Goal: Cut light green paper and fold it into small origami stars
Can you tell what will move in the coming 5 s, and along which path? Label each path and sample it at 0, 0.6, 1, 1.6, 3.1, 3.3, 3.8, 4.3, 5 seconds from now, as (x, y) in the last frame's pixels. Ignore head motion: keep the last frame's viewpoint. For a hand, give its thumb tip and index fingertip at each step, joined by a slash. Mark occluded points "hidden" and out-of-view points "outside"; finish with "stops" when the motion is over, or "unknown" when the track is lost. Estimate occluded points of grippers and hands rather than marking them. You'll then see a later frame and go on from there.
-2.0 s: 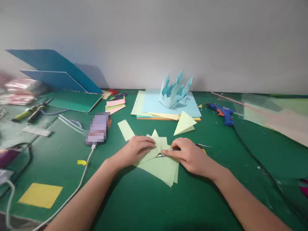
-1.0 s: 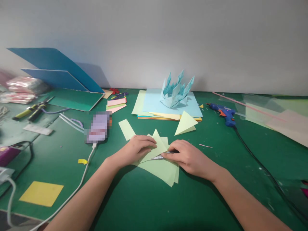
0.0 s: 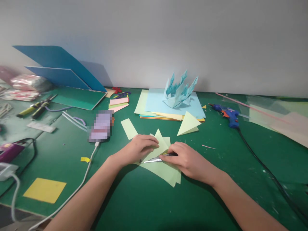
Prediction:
yellow and black utility knife: (158, 159) (177, 136) (173, 135) (202, 148) (176, 140) (178, 138) (197, 141) stops
light green folded paper triangle: (159, 145) (161, 145) (159, 144) (164, 144) (199, 129) stops
light green paper strip: hidden hidden hidden (148, 134) (129, 126) stops
light green paper sheet: (166, 171) (166, 171) (166, 171) (166, 171) (166, 171) (166, 171) (162, 156) (166, 152) (162, 155)
left hand: (156, 148)/(161, 149) (159, 164)/(163, 147) (153, 153)/(161, 140) (153, 143)/(153, 129) (151, 148)/(149, 136) (151, 148)/(149, 136) (152, 141)/(151, 137) (150, 136)/(145, 129) (152, 136)/(146, 129)
right hand: (168, 160)/(158, 158) (185, 141)/(176, 135) (177, 146)/(170, 139) (170, 149)/(169, 134) (179, 147)/(180, 150) (184, 141)/(183, 145) (171, 151)/(167, 142) (174, 145)/(168, 137) (171, 150)/(159, 140)

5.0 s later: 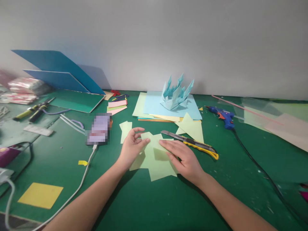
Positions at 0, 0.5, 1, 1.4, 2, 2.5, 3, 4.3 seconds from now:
light green paper sheet: (159, 157) (158, 151) (162, 159) (162, 159) (168, 157) (167, 156) (167, 156) (169, 169)
left hand: (150, 139)/(145, 132) (151, 139)/(148, 139) (157, 143)/(152, 142) (155, 143)/(151, 138) (160, 153)/(159, 153) (164, 158)/(158, 152) (162, 158)/(159, 151) (161, 158)/(166, 158)
right hand: (169, 152)/(157, 143) (171, 153)/(156, 145) (167, 148)/(160, 143) (157, 148)/(162, 152) (164, 146)/(162, 146) (163, 147)/(162, 146) (163, 148)/(163, 146) (163, 143)/(170, 149)

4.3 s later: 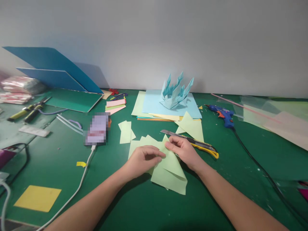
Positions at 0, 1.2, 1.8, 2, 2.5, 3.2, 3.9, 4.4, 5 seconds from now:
light green paper sheet: (169, 169) (168, 174) (169, 175) (169, 175) (169, 177) (170, 165) (152, 151) (146, 136) (162, 139)
left hand: (161, 158)/(166, 158) (157, 163)/(170, 155) (156, 164)/(171, 153) (156, 165)/(172, 152) (156, 166)/(173, 153) (158, 161)/(168, 139) (143, 145)/(145, 125) (134, 133)/(131, 115) (153, 144)/(145, 123)
right hand: (163, 143)/(170, 149) (163, 142)/(167, 147) (164, 140)/(166, 143) (164, 140)/(165, 143) (164, 139)/(164, 142) (164, 143)/(163, 143) (164, 145)/(167, 148) (165, 145)/(164, 147) (161, 149)/(157, 136)

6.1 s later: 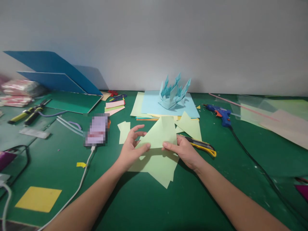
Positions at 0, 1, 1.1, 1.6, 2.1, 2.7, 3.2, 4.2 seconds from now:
light green paper sheet: (159, 135) (154, 142) (154, 142) (154, 142) (154, 143) (155, 140) (155, 139) (154, 143)
left hand: (151, 143)/(144, 127) (157, 146)/(152, 137) (156, 145)/(153, 138) (146, 135)/(138, 139) (142, 131)/(134, 141) (163, 160)/(154, 168) (152, 140)/(141, 149) (147, 143)/(148, 139)
right hand: (162, 143)/(161, 140) (160, 145)/(165, 154) (160, 145)/(165, 153) (160, 145)/(166, 153) (159, 146)/(166, 154) (161, 144)/(166, 151) (160, 144)/(165, 152) (168, 143)/(161, 143)

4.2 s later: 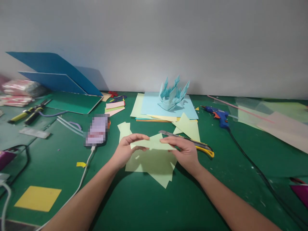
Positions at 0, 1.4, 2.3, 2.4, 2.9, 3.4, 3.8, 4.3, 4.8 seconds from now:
light green paper sheet: (154, 144) (151, 160) (151, 161) (150, 160) (150, 160) (150, 160) (150, 161) (151, 156) (151, 149)
left hand: (146, 144)/(147, 140) (145, 148)/(153, 150) (140, 150)/(156, 139) (139, 150)/(153, 145) (137, 155)/(141, 159) (147, 150)/(148, 153) (148, 152)/(149, 154) (151, 175)/(149, 157) (144, 150)/(145, 149)
right hand: (167, 143)/(160, 144) (161, 181)/(154, 158) (159, 181)/(153, 159) (158, 180)/(153, 158) (159, 178)/(153, 157) (166, 160)/(153, 156) (158, 175)/(152, 157) (162, 155)/(154, 155) (156, 148)/(157, 153)

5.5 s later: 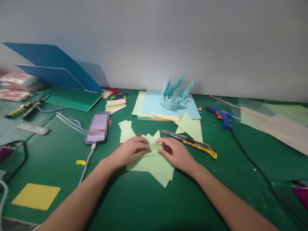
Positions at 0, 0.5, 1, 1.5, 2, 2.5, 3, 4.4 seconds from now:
left hand: (147, 150)/(152, 153) (149, 151)/(152, 154) (148, 151)/(152, 154) (145, 151)/(150, 153) (145, 152)/(150, 155) (142, 151)/(149, 155) (145, 151)/(150, 154) (146, 158)/(153, 150)
right hand: (159, 149)/(155, 145) (158, 150)/(154, 152) (158, 150)/(153, 152) (159, 150)/(154, 152) (157, 157)/(147, 158) (154, 160)/(138, 159) (158, 158)/(146, 158) (162, 161)/(154, 154)

